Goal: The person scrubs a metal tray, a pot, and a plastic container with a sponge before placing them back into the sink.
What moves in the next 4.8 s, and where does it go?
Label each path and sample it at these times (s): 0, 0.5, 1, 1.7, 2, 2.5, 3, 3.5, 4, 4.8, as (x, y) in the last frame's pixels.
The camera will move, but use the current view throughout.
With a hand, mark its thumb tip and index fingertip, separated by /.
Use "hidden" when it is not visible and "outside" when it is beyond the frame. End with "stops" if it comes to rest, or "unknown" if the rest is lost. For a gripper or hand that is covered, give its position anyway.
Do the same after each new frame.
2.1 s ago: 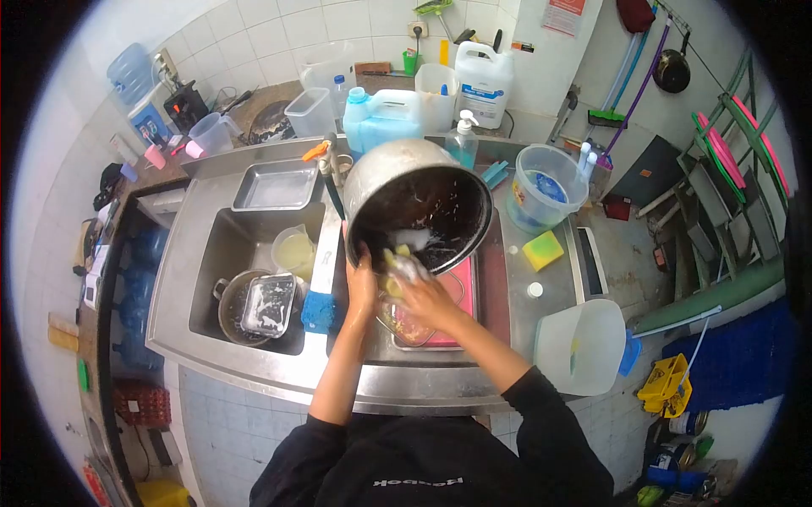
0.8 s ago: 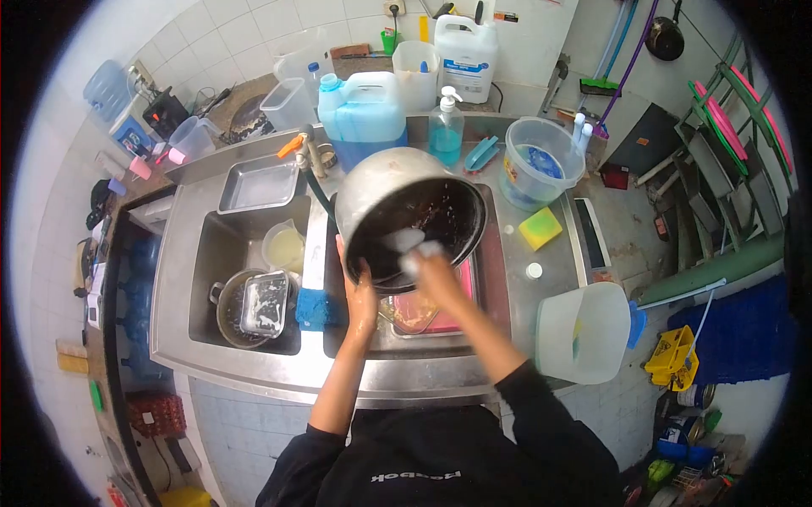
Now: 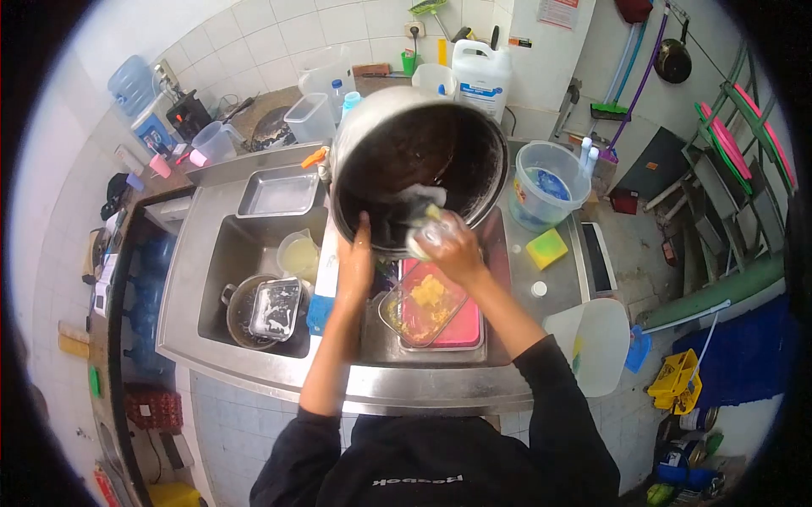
large metal pot with dark interior: (419, 171) (411, 224) (427, 239) (414, 243) (415, 231) (409, 234) (394, 178) (428, 223) (439, 236) (428, 240)
soapy yellow sponge: (428, 231) (450, 249) (447, 250) (404, 281) (405, 285) (398, 287) (413, 231) (408, 246) (426, 240) (453, 232)
left hand: (361, 213)/(352, 200) (363, 264)/(354, 253) (384, 273)/(363, 253) (366, 280)/(350, 261) (373, 268)/(354, 254) (372, 276)/(347, 257) (354, 228)/(347, 220) (380, 260)/(373, 252) (390, 265)/(369, 243) (386, 276)/(361, 241)
right hand: (428, 242)/(415, 234) (442, 269)/(433, 254) (435, 264)/(431, 253) (404, 291)/(395, 282) (393, 300)/(390, 287) (387, 317)/(385, 290) (407, 245)/(405, 237) (399, 261)/(395, 241) (405, 264)/(402, 248) (445, 245)/(448, 235)

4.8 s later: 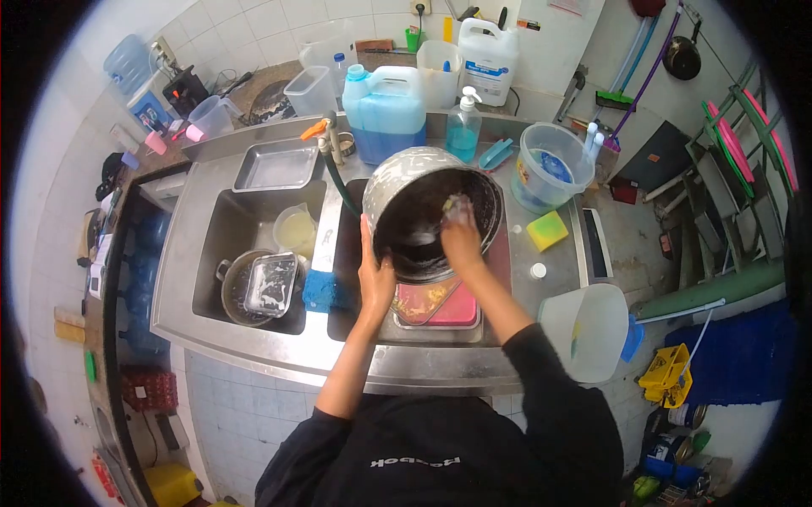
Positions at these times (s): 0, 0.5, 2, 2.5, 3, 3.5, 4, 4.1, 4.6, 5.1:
large metal pot with dark interior: (431, 214) (410, 189) (315, 337) (294, 339) (285, 340) (293, 337) (311, 335) (320, 328) (347, 280) (437, 262)
soapy yellow sponge: (455, 208) (449, 225) (339, 307) (332, 316) (343, 313) (315, 315) (353, 320) (340, 286) (408, 263) (456, 216)
left hand: (386, 250)/(362, 213) (348, 220)/(331, 174) (280, 369)/(273, 343) (269, 362)/(255, 334) (266, 362)/(249, 335) (266, 358)/(249, 339) (284, 365)/(282, 340) (290, 360)/(290, 333) (320, 327)/(315, 301) (398, 308)/(396, 308)
right hand: (447, 222)/(450, 211) (445, 237)/(447, 232) (347, 321)/(343, 319) (335, 319)/(331, 314) (338, 327)/(339, 324) (320, 324)/(316, 316) (357, 337)/(357, 324) (345, 298)/(337, 287) (404, 272)/(403, 256) (452, 224)/(453, 207)

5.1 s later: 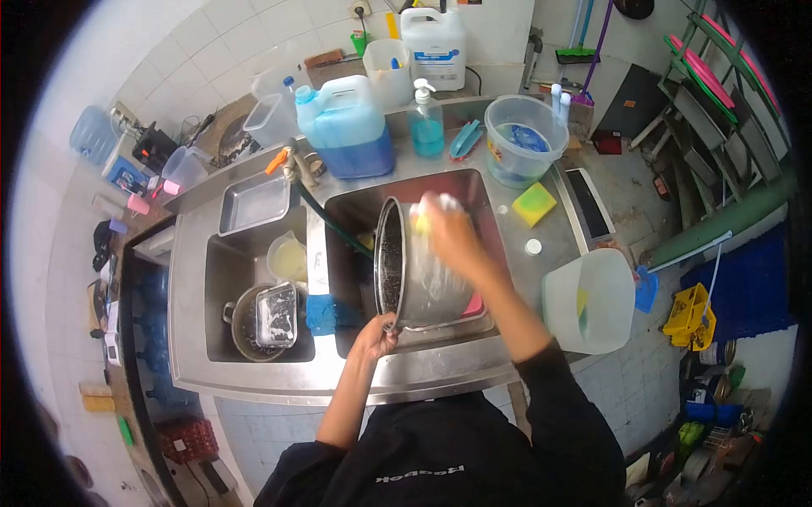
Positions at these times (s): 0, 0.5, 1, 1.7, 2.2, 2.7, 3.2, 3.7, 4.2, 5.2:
large metal pot with dark interior: (425, 264) (434, 259) (414, 249) (430, 255) (427, 263) (413, 249) (409, 243) (409, 258) (408, 269) (338, 290)
soapy yellow sponge: (429, 217) (453, 208) (434, 231) (411, 157) (417, 277) (435, 238) (413, 270) (399, 273) (404, 290) (406, 243)
left hand: (396, 317)/(394, 318) (409, 308)/(414, 308) (401, 304)/(407, 302) (376, 278)/(373, 287) (389, 264)/(397, 282) (382, 257)/(394, 267) (381, 254)/(389, 265) (370, 263)/(388, 263) (358, 272)/(384, 274) (299, 298)/(319, 299)
right hand: (426, 225)/(423, 208) (447, 225)/(450, 198) (431, 253)/(422, 235) (404, 153)/(406, 144) (421, 280)/(411, 258) (430, 254)/(426, 234) (412, 283)/(403, 269) (394, 290)/(388, 266) (399, 309)/(385, 295) (406, 217)/(404, 233)

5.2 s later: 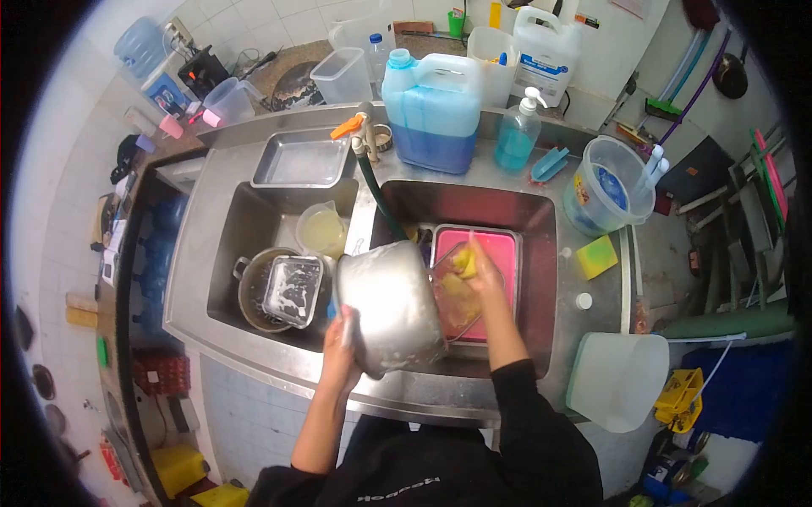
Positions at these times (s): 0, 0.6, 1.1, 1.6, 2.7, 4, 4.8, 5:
large metal pot with dark interior: (390, 308) (478, 292) (474, 282) (478, 259) (470, 314) (350, 290) (358, 301) (375, 307)
soapy yellow sponge: (464, 261) (483, 238) (458, 280) (466, 294) (493, 240) (440, 288) (423, 282) (432, 274)
left hand: (342, 307)/(364, 311) (438, 260)/(461, 278) (430, 259)/(453, 265) (403, 267)/(430, 257) (398, 280)/(414, 289) (274, 313)/(291, 300) (290, 313)/(300, 306) (309, 314)/(317, 304)
right hand: (474, 233)/(466, 249) (464, 254)/(462, 239) (445, 296)/(444, 272) (462, 311)/(458, 293) (503, 249)/(502, 250) (439, 274)/(439, 271) (428, 256)/(417, 270) (434, 258)/(437, 269)

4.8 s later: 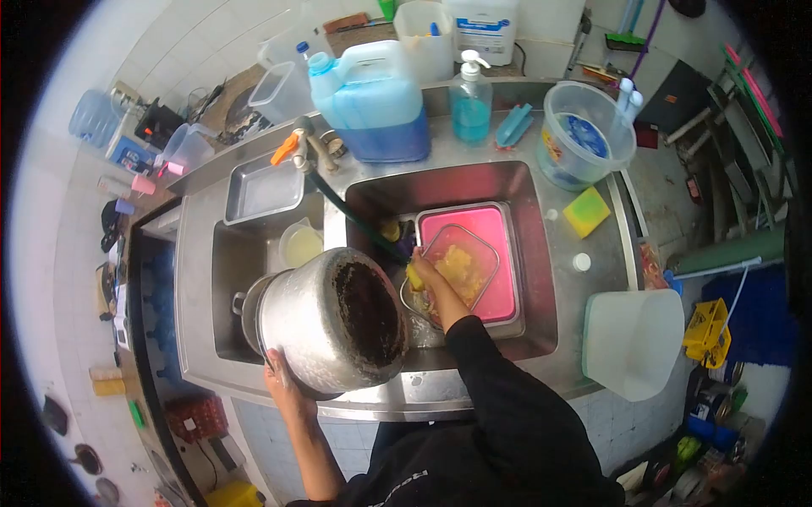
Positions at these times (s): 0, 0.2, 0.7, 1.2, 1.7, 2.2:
large metal pot with dark interior: (332, 321) (350, 323) (417, 334) (422, 346) (250, 318) (268, 317)
soapy yellow sponge: (415, 275) (423, 265) (633, 315) (640, 343) stops
left hand: (267, 349)/(281, 338) (285, 346)/(296, 333) (403, 334)/(398, 324) (431, 392)/(424, 376) (266, 343)/(258, 331) (273, 342)/(260, 332)
right hand: (410, 250)/(404, 266) (418, 250)/(425, 260) (631, 321)/(637, 315) (529, 312)/(532, 300) (463, 297)/(470, 295) (460, 302)/(465, 298)

